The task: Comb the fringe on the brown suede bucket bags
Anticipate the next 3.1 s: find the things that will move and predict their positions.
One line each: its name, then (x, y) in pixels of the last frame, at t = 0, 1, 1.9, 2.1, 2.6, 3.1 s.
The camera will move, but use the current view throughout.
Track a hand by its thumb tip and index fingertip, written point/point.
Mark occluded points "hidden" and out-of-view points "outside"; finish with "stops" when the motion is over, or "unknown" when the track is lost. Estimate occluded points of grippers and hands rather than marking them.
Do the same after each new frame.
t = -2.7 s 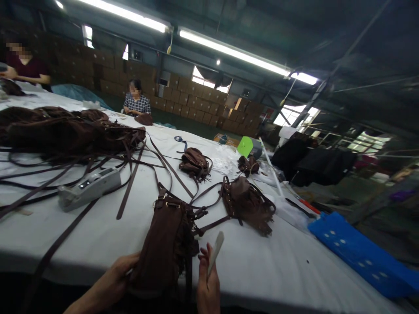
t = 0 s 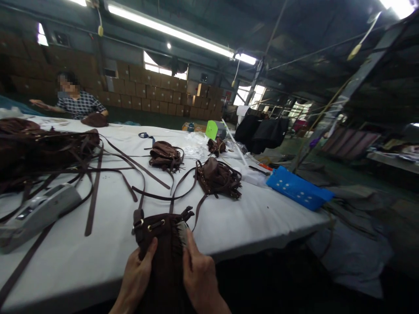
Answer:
brown suede fringed bucket bag: (164, 260) (152, 232) (154, 243) (126, 230) (134, 235) (140, 235)
white plastic comb: (184, 237) (209, 225) (205, 207) (204, 204) (187, 209) (162, 216)
left hand: (158, 237)/(159, 242) (140, 201)/(142, 210) (126, 218)/(132, 223) (94, 213)/(102, 219) (119, 211)/(122, 222) (133, 213)/(135, 225)
right hand: (188, 251)/(188, 228) (211, 219)/(213, 208) (195, 214)/(195, 201) (207, 212)/(206, 200) (164, 223)/(158, 205) (160, 209)/(156, 201)

